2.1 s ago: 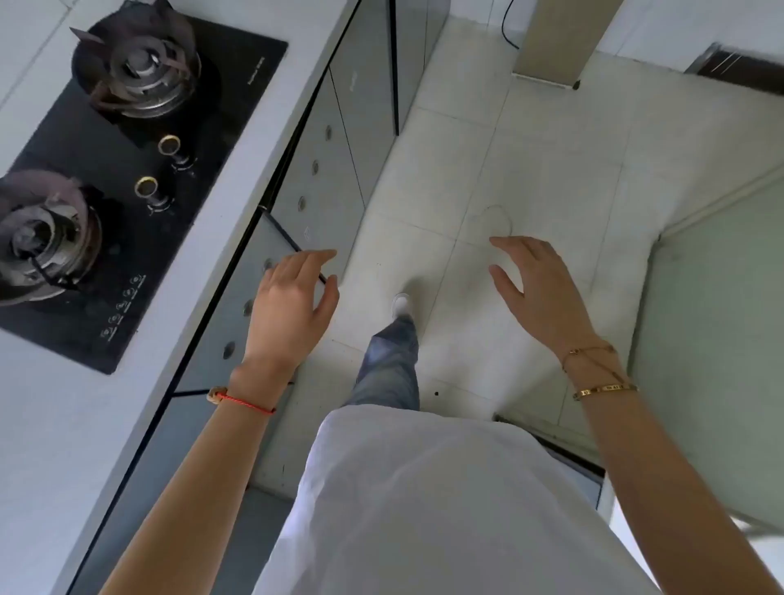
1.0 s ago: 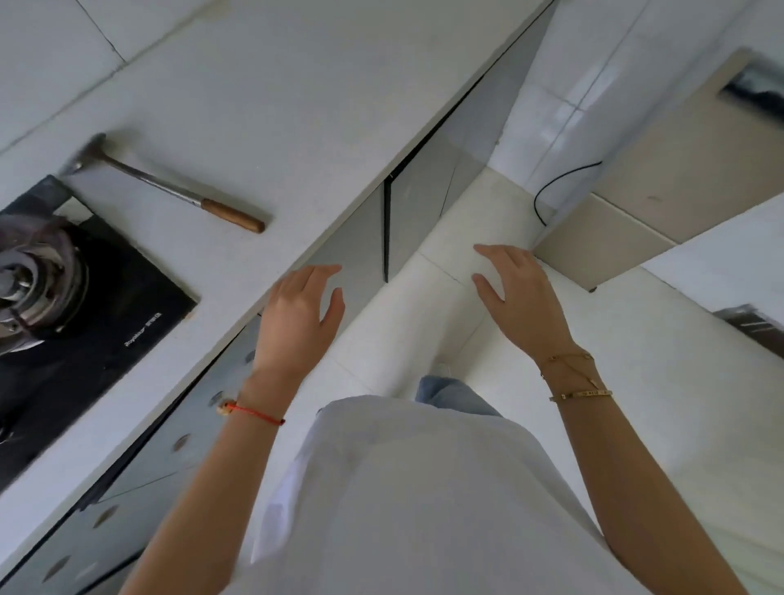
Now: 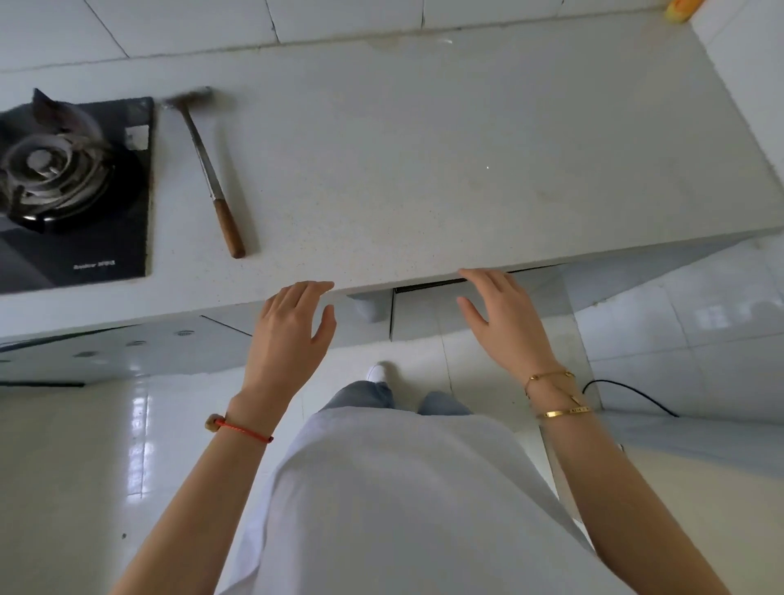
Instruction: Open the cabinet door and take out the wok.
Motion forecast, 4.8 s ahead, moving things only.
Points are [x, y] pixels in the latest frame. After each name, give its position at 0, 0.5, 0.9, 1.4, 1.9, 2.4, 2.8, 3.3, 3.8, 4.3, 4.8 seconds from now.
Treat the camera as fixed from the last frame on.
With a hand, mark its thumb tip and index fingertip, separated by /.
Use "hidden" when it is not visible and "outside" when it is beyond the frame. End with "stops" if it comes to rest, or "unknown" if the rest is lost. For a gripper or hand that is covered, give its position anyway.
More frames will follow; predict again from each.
grey cabinet door with black trim: [441, 309] [441, 309] [441, 309] [441, 309] [441, 309] [441, 309] [467, 281] [463, 309] [477, 357] [515, 391] [556, 404]
left hand: [326, 308]/[327, 289] [376, 371]/[369, 350] [383, 384]/[377, 362] [383, 377]/[378, 357] [386, 355]/[382, 341] [392, 330]/[386, 316] [397, 320]/[389, 304] [400, 346]/[398, 334] [442, 400]/[444, 392] [511, 447]/[516, 430] [589, 453]/[598, 442]
right hand: [466, 298]/[463, 274] [498, 329]/[487, 304] [500, 338]/[491, 313] [468, 346]/[462, 324] [437, 332]/[436, 314] [423, 316]/[425, 297] [417, 311]/[427, 287] [408, 342]/[416, 320] [459, 398]/[470, 386] [533, 439]/[552, 434] [632, 457]/[647, 447]

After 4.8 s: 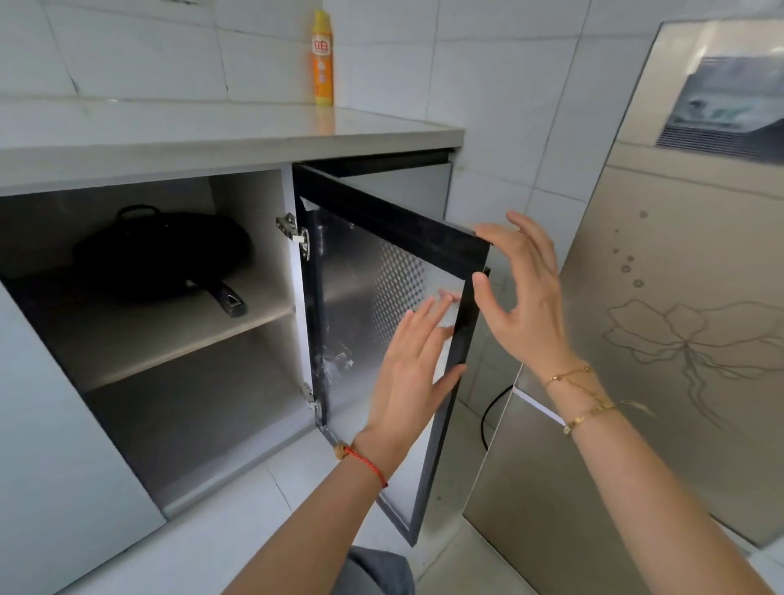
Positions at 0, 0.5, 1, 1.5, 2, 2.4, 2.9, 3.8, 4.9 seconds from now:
grey cabinet door with black trim: [382, 337] [384, 329] [379, 300] stops
grey cabinet door with black trim: [55, 472] [55, 472] [55, 472] [55, 472] [55, 472] outside outside outside outside
left hand: [463, 363]/[455, 330] [472, 350]/[476, 308] [413, 356]/[408, 308] [136, 275]/[112, 228] outside outside outside unknown
right hand: [479, 268]/[478, 234] [502, 255]/[503, 224] [482, 265]/[499, 212] [242, 277]/[239, 231] [15, 277]/[24, 237] outside outside outside unknown

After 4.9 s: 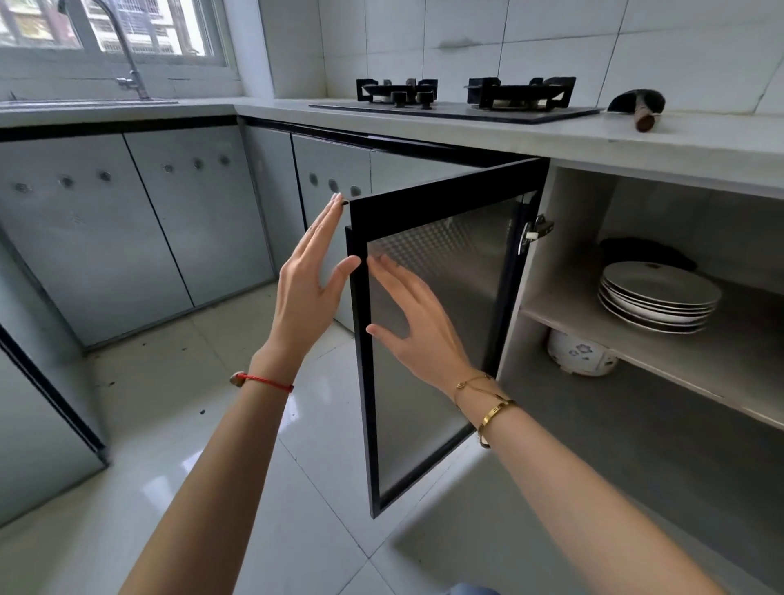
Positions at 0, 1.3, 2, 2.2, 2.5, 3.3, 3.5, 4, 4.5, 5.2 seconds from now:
grey cabinet door with black trim: [441, 325] [421, 381] stops
left hand: [356, 252]/[332, 202] [666, 351]/[661, 307] outside outside outside outside outside outside outside unknown
right hand: [368, 326]/[377, 255] [756, 417]/outside outside outside outside outside outside outside outside unknown

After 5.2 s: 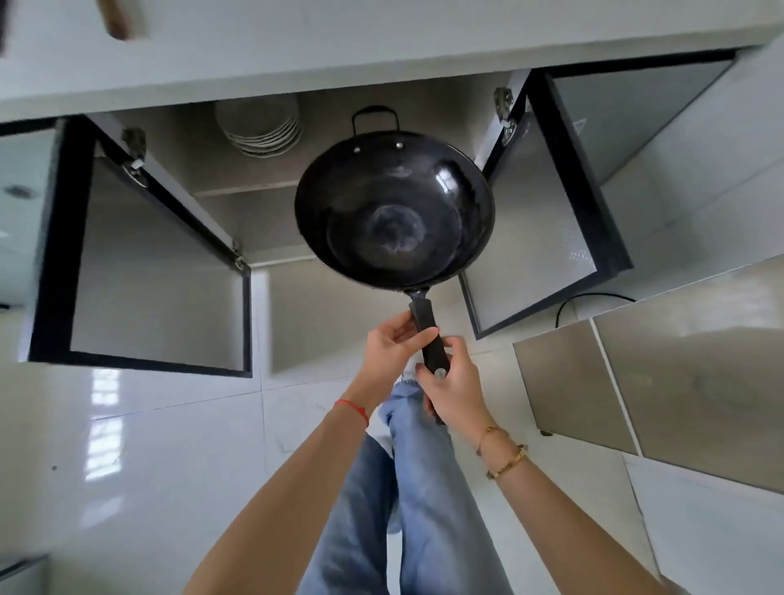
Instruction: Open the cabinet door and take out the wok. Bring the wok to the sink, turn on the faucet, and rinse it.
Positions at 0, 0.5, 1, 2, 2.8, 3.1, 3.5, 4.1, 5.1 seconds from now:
black wok: [394, 211] [357, 205] [250, 140] outside hidden hidden hidden hidden outside
left hand: [435, 332]/[432, 316] [438, 400]/[426, 364] [428, 396]/[403, 344] outside outside outside outside outside outside
right hand: [416, 363]/[432, 343] [411, 447]/[437, 410] [413, 468]/[428, 421] outside outside outside outside outside outside

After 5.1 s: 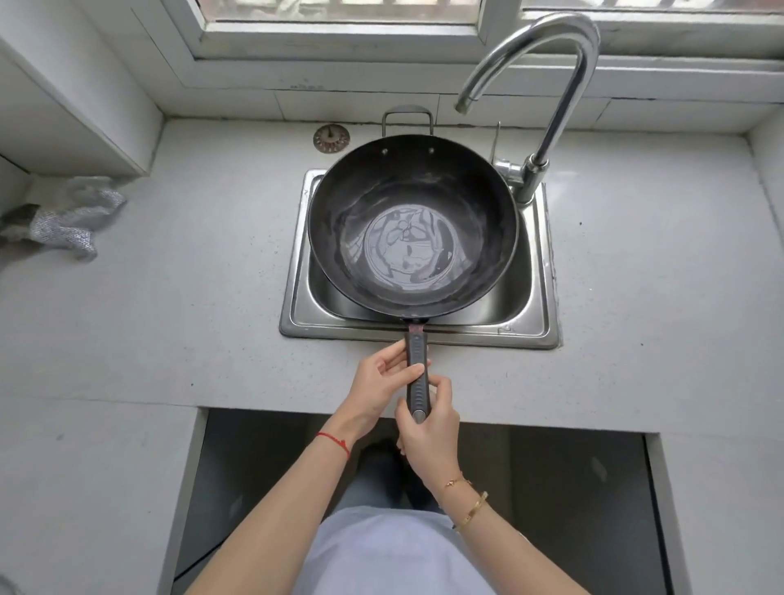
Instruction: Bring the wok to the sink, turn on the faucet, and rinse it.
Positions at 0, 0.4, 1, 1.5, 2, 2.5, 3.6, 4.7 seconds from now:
black wok: [413, 228] [412, 245] [412, 248] [413, 246] [418, 241] [418, 240] [417, 241] [414, 245]
left hand: [421, 371]/[416, 341] [420, 387]/[415, 357] [432, 392]/[418, 356] [433, 395]/[409, 357] [433, 387]/[411, 354] [432, 386]/[409, 354] [433, 389]/[411, 355] [428, 373]/[428, 368]
right hand: [401, 399]/[413, 386] [396, 411]/[411, 402] [430, 395]/[448, 372] [488, 251]/[507, 220] [485, 175]/[507, 142] [475, 160]/[502, 133] [479, 199]/[487, 179] [398, 395]/[410, 388]

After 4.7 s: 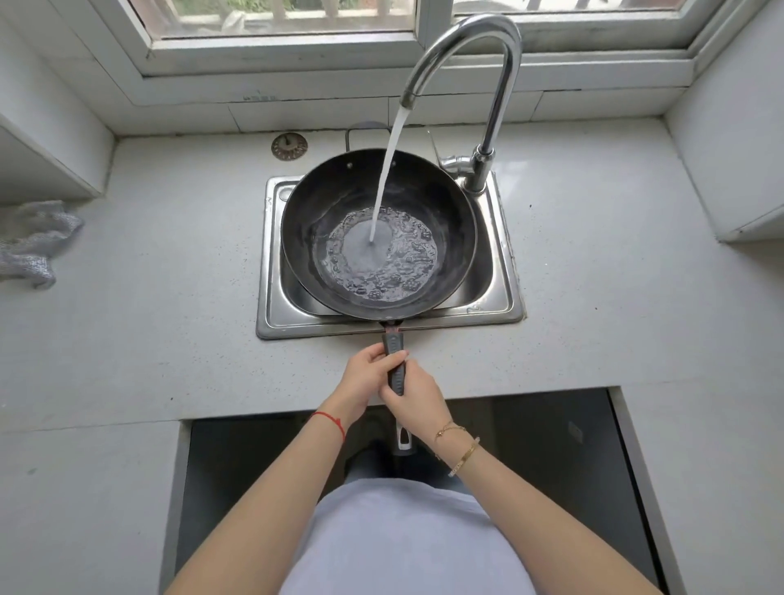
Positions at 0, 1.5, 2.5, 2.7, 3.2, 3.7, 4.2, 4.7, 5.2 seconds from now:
black wok: [379, 236] [380, 214] [358, 225] [341, 221] [343, 212] [355, 217] [377, 221] [375, 234] [375, 236]
left hand: [406, 354]/[406, 351] [420, 353]/[419, 338] [414, 354]/[410, 340] [401, 350]/[394, 335] [399, 345]/[379, 329] [402, 344]/[389, 328] [411, 344]/[406, 330] [406, 355]/[408, 341] [405, 356]/[402, 341]
right hand: [379, 378]/[390, 371] [403, 374]/[401, 374] [397, 379]/[397, 385] [387, 380]/[390, 386] [378, 377]/[381, 385] [383, 371]/[384, 381] [398, 366]/[396, 367] [396, 374]/[396, 379] [390, 373]/[393, 370]

